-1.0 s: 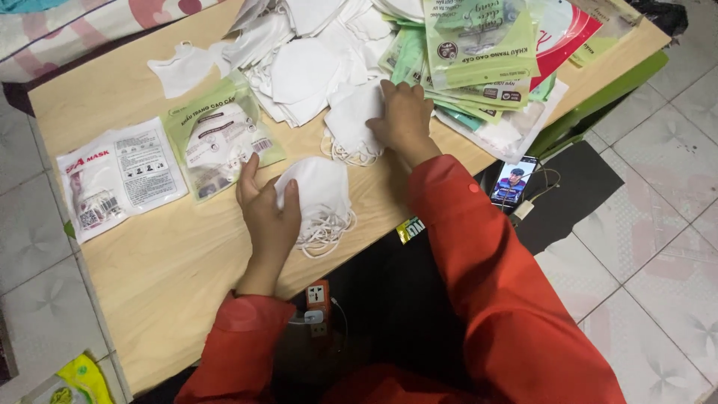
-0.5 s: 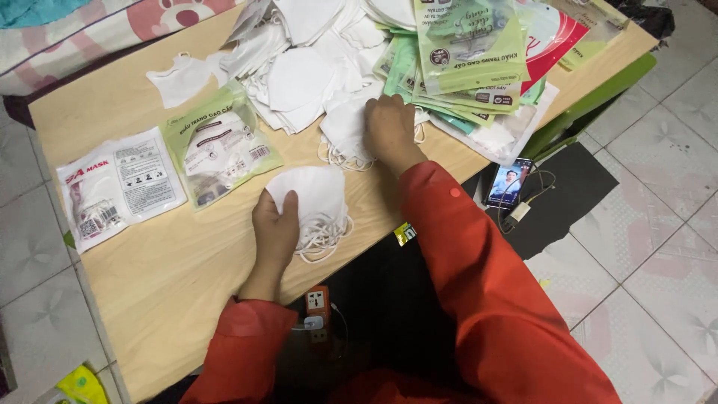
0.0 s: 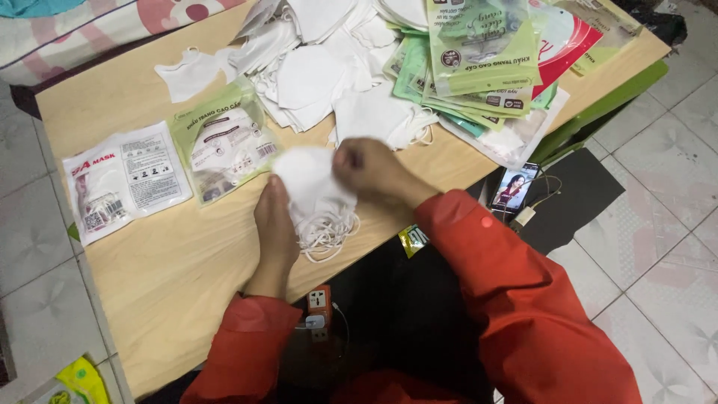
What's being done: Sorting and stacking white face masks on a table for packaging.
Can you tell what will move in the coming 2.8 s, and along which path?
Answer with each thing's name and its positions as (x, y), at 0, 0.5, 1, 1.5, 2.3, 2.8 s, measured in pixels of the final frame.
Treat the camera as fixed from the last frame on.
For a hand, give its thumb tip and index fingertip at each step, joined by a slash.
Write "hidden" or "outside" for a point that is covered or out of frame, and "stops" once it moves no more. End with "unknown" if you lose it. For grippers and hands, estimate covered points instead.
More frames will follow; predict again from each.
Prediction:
white face mask: (311, 180) (327, 194) (327, 194) hidden hidden hidden
white face mask: (365, 117) (360, 119) (345, 118) (315, 162) (319, 189) (319, 189)
small bunch of white face masks: hidden hidden hidden (375, 107) (361, 122) (360, 106)
left hand: (276, 176)/(290, 166) (300, 196)/(299, 173) (283, 177)/(297, 173) (277, 177)/(293, 171) (306, 187)/(244, 160) (303, 190)/(307, 176)
right hand: (337, 166)/(336, 164) (381, 125)/(394, 101) (367, 97)/(370, 89) (343, 135)/(340, 124) (383, 137)/(393, 113) (389, 94)/(387, 83)

